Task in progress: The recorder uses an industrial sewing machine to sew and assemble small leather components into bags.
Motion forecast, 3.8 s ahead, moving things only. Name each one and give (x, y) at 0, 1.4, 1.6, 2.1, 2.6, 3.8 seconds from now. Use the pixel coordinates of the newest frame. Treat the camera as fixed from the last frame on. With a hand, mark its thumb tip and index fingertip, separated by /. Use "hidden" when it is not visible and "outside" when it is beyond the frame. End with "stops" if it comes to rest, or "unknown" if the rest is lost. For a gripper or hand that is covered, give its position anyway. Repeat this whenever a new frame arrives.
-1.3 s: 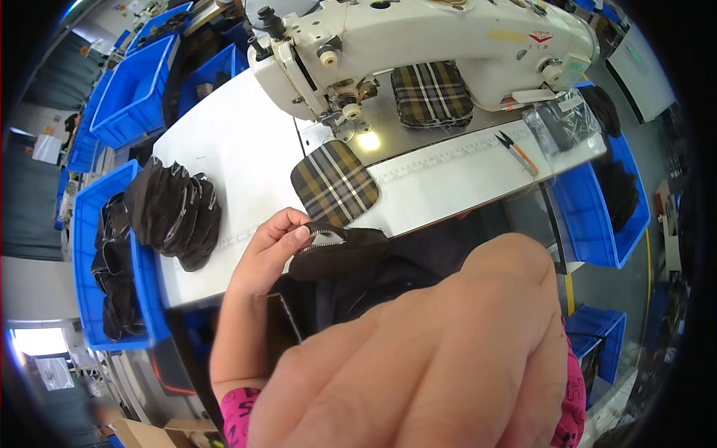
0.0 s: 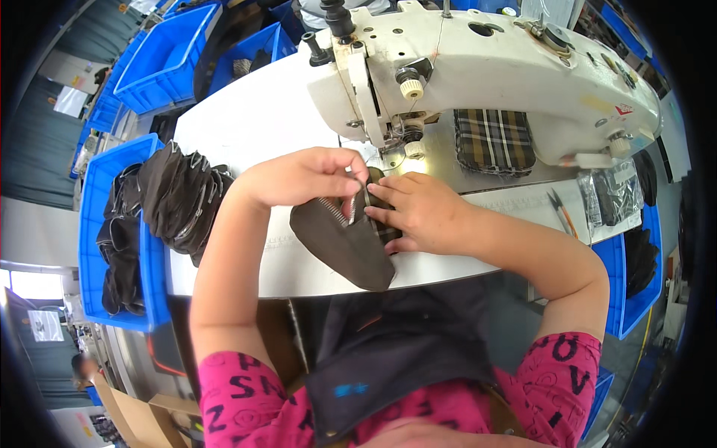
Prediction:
dark brown zippered pouch piece: (342, 241) (356, 235) (355, 230) (357, 229) (357, 230) (349, 205)
left hand: (357, 190)/(363, 191) (371, 178)/(369, 169) (371, 178)/(369, 169) (370, 176)/(365, 170) (374, 177)/(367, 170) (362, 148)/(367, 125)
right hand: (390, 246)/(371, 207) (405, 231)/(398, 220) (403, 229)/(399, 221) (403, 235)/(400, 221) (404, 240)/(399, 223) (406, 215)/(402, 205)

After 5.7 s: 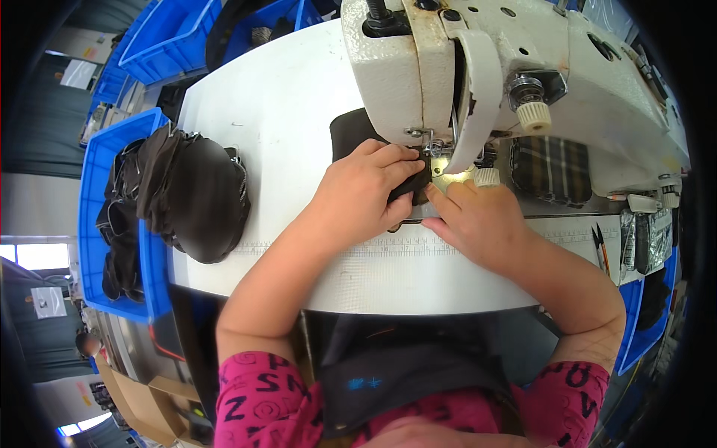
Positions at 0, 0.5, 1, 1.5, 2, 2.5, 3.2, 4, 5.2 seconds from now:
dark brown zippered pouch piece: (372, 155) (376, 147) (376, 136) (373, 135) (373, 142) (378, 156) (373, 152) (374, 145) (360, 145)
plaid fabric panel: hidden (409, 188) (412, 183) (413, 183) (405, 185) (395, 196) hidden hidden hidden
left hand: (404, 196)/(415, 165) (410, 176)/(397, 159) (393, 176)/(409, 150) (403, 168)/(408, 153) (404, 170)/(410, 152) (409, 185)/(418, 177) (412, 183)/(417, 173) (409, 172)/(414, 158) (408, 166)/(416, 154)
right hand: (432, 227)/(435, 195) (438, 192)/(447, 174) (430, 168)/(434, 162) (433, 173)/(438, 174) (429, 173)/(438, 176) (446, 218)/(439, 205) (451, 218)/(438, 195) (447, 212)/(429, 181) (449, 202)/(429, 172)

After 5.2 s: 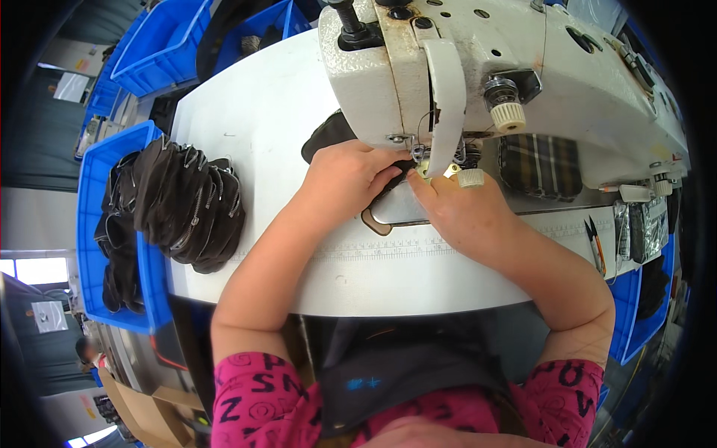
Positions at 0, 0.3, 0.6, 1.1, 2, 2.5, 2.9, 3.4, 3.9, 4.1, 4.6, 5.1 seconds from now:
dark brown zippered pouch piece: (350, 151) (350, 152) (349, 156) (351, 157) (355, 176) (350, 169) (354, 176) (358, 181) (373, 183) (368, 180) (365, 179) (363, 175)
left hand: (397, 170)/(405, 158) (396, 167)/(397, 157) (394, 168)/(393, 160) (397, 169)/(391, 161) (394, 216)/(403, 176) (395, 207)/(407, 175) (401, 190)/(404, 164) (403, 185)/(400, 162) (376, 211)/(397, 164) (381, 206)/(402, 164) (396, 192)/(400, 175) (390, 220)/(410, 195)
right hand: (440, 203)/(418, 174) (443, 205)/(419, 174) (442, 209)/(412, 179) (440, 204)/(418, 185) (437, 216)/(425, 199) (437, 213)/(422, 191) (439, 208)/(427, 189) (439, 200)/(429, 184) (450, 201)/(430, 174) (427, 230)/(410, 204) (422, 239)/(412, 212) (429, 249)/(418, 217)

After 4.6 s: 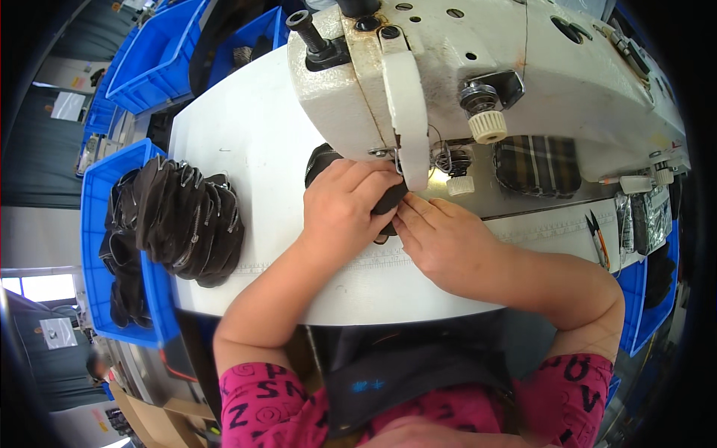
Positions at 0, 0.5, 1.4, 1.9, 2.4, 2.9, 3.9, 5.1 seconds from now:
dark brown zippered pouch piece: (358, 188) (356, 184) (351, 175) (348, 168) (351, 160) (347, 161) (354, 161) (348, 168)
left hand: (391, 198)/(393, 182) (386, 227)/(404, 201) (395, 211)/(405, 180) (388, 202)/(398, 171) (389, 186)/(376, 164) (390, 182)/(399, 163) (406, 176)/(405, 160) (388, 187)/(401, 175)
right hand: (419, 244)/(408, 218) (427, 254)/(414, 222) (418, 244)/(413, 212) (417, 234)/(410, 202) (421, 182)/(418, 171) (417, 184)/(418, 178) (421, 165)/(427, 163) (431, 220)/(427, 212)

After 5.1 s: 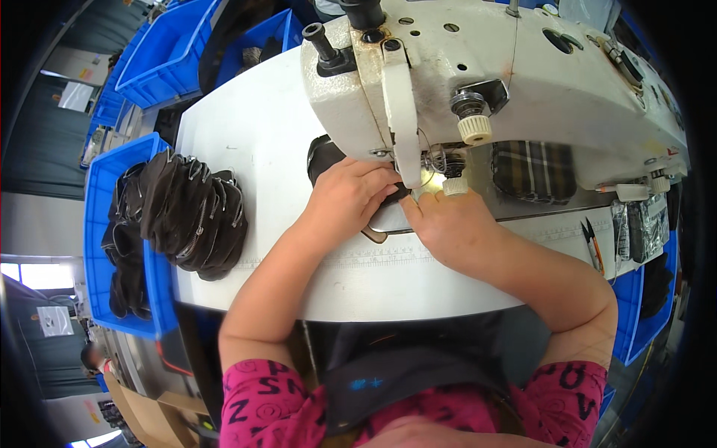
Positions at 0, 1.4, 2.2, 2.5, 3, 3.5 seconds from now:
left hand: (389, 190)/(402, 178) (388, 179)/(394, 171) (392, 178)/(393, 167) (393, 180)/(395, 168) (396, 179)/(396, 172) (392, 178)/(389, 171)
right hand: (429, 223)/(426, 215) (429, 216)/(411, 189) (431, 216)/(409, 195) (429, 218)/(406, 199) (428, 221)/(407, 196) (432, 218)/(406, 190)

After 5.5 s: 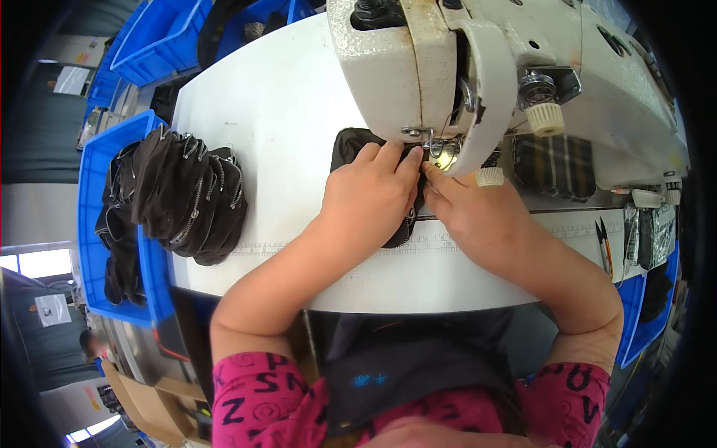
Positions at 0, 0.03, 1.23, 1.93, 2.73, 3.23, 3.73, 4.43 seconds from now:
dark brown zippered pouch piece: (375, 181) (376, 182) (380, 179) (380, 184) (382, 183) (378, 161) stops
left hand: (406, 180)/(413, 151) (408, 180)/(413, 152) (387, 193)/(406, 171) (398, 217)/(419, 193) (397, 219)/(420, 197) (395, 185)/(417, 165) (400, 172)/(405, 155) (406, 179)/(422, 167)
right hand: (449, 209)/(433, 189) (450, 208)/(436, 190) (439, 236)/(434, 220) (440, 247)/(433, 222) (448, 249)/(437, 223) (451, 219)/(435, 187) (449, 205)/(430, 175) (446, 212)/(439, 199)

